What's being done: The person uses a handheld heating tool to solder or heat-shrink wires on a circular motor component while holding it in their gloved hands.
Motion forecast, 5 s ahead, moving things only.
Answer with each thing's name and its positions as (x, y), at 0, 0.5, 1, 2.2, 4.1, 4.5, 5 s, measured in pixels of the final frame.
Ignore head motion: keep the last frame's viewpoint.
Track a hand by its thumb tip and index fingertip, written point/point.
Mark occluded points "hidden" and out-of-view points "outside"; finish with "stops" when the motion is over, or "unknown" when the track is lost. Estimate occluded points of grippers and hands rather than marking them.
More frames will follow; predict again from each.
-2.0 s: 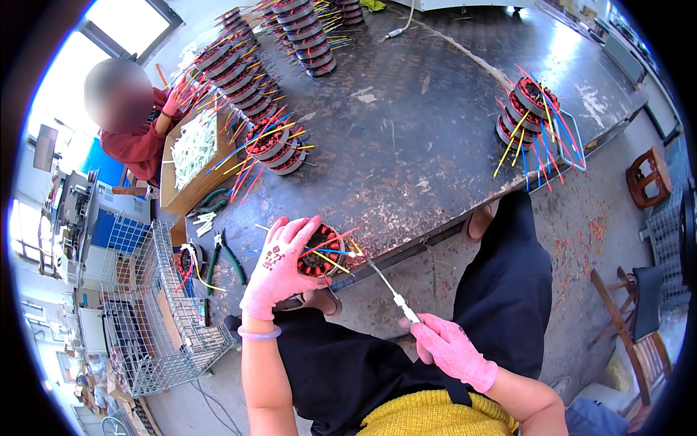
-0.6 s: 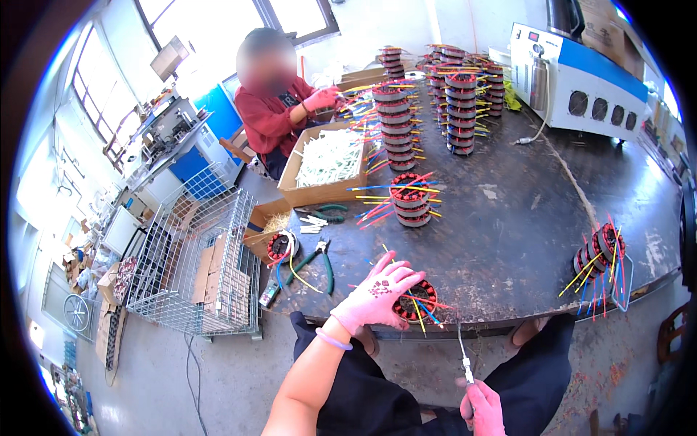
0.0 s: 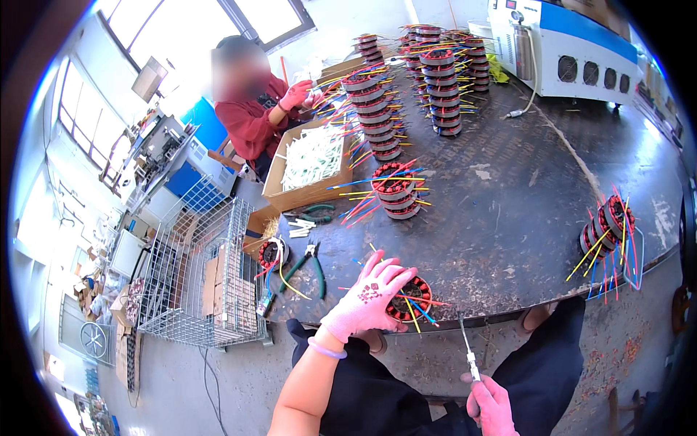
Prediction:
white-handled heating torch with thin metal nozzle: (473, 364) (469, 366) (465, 364) (459, 365) stops
right hand: (477, 382)/(462, 378) (472, 385)/(458, 382) (468, 385)/(455, 380) (464, 386)/(449, 381) stops

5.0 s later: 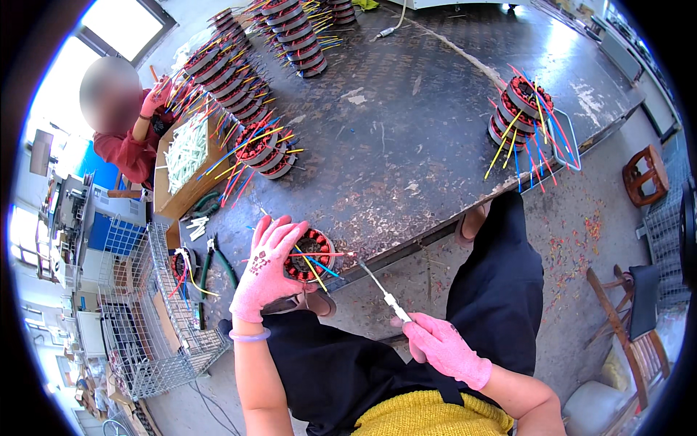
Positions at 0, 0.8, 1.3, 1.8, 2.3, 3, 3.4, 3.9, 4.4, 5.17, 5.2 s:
round motor stator with red coils and colored wires: (307, 256) (307, 256) (307, 256) (308, 257) (309, 258) (292, 272) (287, 279) (294, 275) (312, 258) stops
white-handled heating torch with thin metal nozzle: (394, 305) (394, 305) (393, 305) (393, 304) (400, 304) (447, 304) (448, 301) (441, 298) (427, 291) (404, 305) (404, 305)
right hand: (407, 325)/(393, 327) (407, 325)/(392, 326) (406, 325)/(391, 327) (405, 326)/(391, 324) (411, 325)/(395, 325) (459, 331)/(439, 325) (463, 330)/(441, 324) (454, 327)/(435, 320) (442, 319)/(425, 312) (419, 329)/(403, 324) (418, 328)/(402, 324)

